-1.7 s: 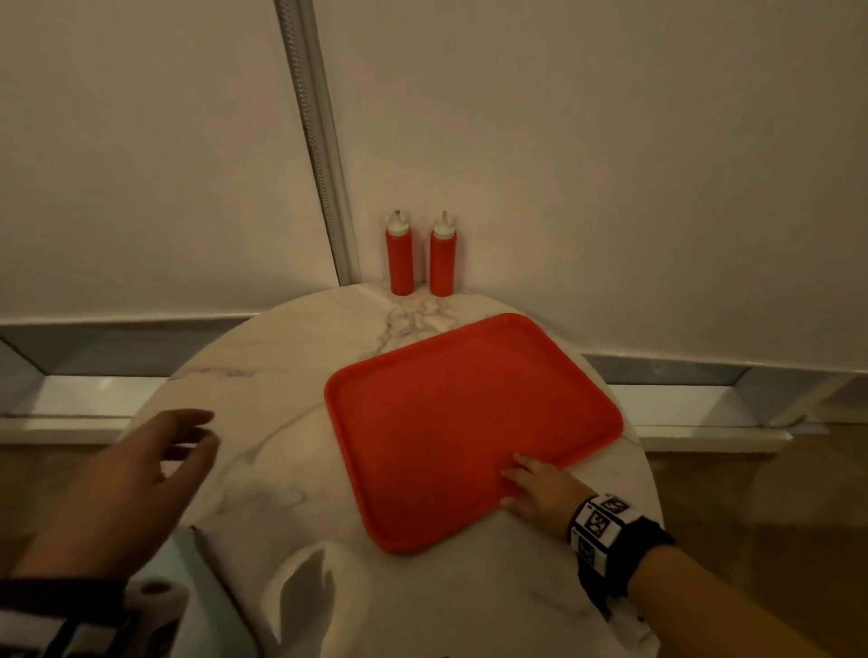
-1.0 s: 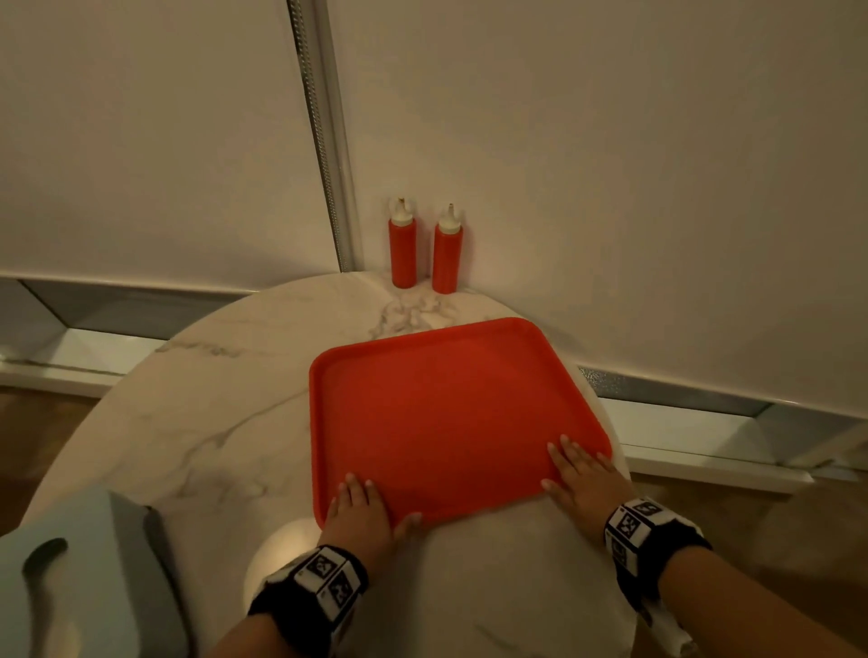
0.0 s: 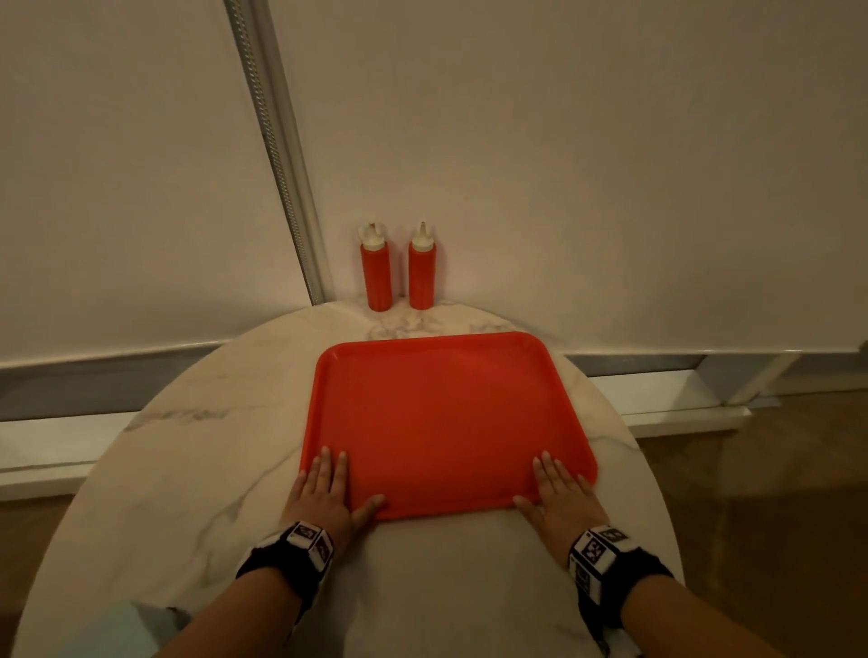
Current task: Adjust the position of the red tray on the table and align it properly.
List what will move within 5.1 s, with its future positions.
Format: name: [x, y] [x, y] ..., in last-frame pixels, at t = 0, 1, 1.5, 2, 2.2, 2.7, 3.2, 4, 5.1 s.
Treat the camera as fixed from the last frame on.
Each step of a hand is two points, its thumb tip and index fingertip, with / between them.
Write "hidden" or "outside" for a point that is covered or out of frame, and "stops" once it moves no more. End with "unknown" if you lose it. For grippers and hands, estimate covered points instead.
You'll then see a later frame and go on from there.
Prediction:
red plastic tray: [443, 422] [419, 404] [419, 397] [420, 396] [420, 397] [421, 400] [422, 402] [411, 395] [411, 394]
left hand: [380, 496]/[339, 448] [350, 468]/[316, 422] [352, 458]/[320, 415] [352, 457]/[320, 414] [351, 460]/[319, 417] [351, 462]/[318, 419] [353, 464]/[320, 421] [348, 451]/[311, 411] [341, 453]/[309, 411]
right hand: [524, 492]/[538, 453] [483, 471]/[505, 437] [483, 461]/[505, 430] [484, 462]/[504, 429] [483, 464]/[505, 431] [482, 466]/[504, 433] [484, 469]/[508, 435] [468, 460]/[495, 429] [469, 462]/[495, 432]

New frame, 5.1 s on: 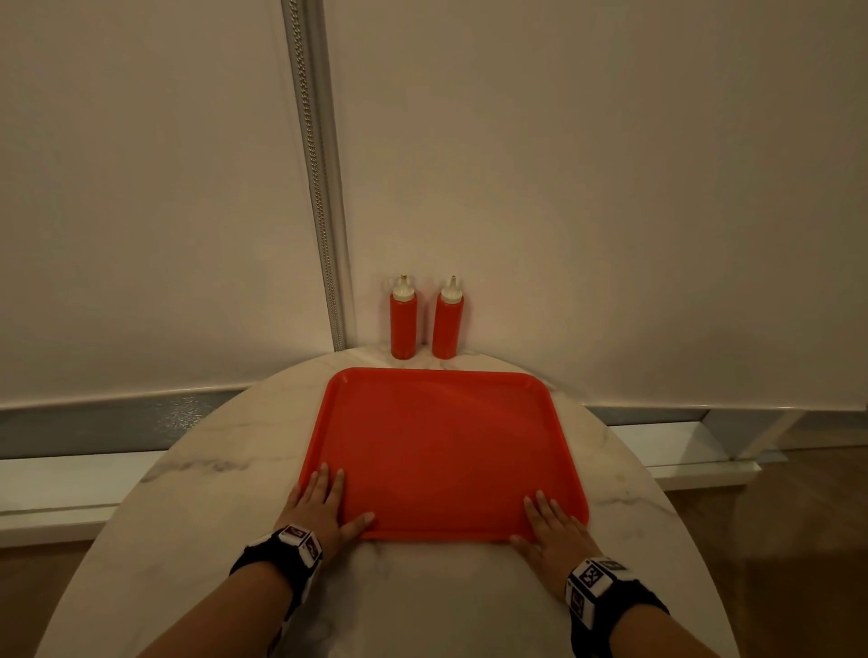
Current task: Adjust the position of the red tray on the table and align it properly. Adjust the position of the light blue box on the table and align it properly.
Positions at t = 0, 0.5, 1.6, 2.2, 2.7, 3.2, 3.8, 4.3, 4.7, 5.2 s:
light blue tissue box: hidden hidden outside hidden hidden hidden hidden hidden [191, 498] [203, 484]

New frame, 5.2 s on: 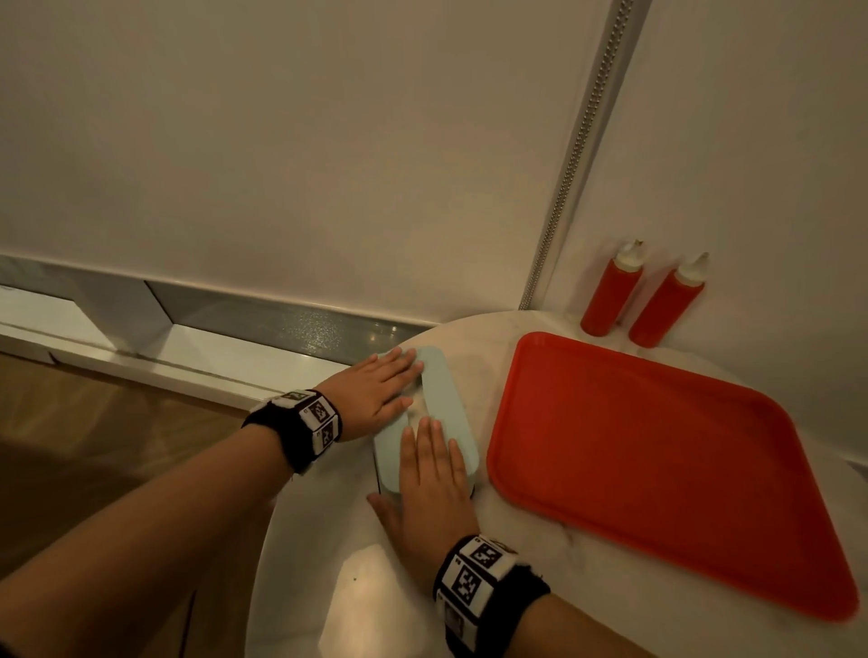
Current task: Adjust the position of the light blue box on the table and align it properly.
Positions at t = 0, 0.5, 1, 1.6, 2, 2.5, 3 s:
light blue tissue box: [423, 417] [427, 406] [426, 389] [425, 377] [428, 372] [431, 363] [432, 361]
left hand: [411, 399]/[420, 358] [406, 377]/[409, 342] [398, 366]/[383, 335] [404, 393]/[398, 352] [414, 394]/[400, 354] [415, 381]/[404, 343] [416, 379]/[404, 342]
right hand: [375, 479]/[410, 447] [391, 473]/[409, 414] [432, 445]/[432, 387] [460, 417]/[467, 369] [426, 428]/[455, 375] [426, 416]/[456, 366] [438, 421]/[457, 365]

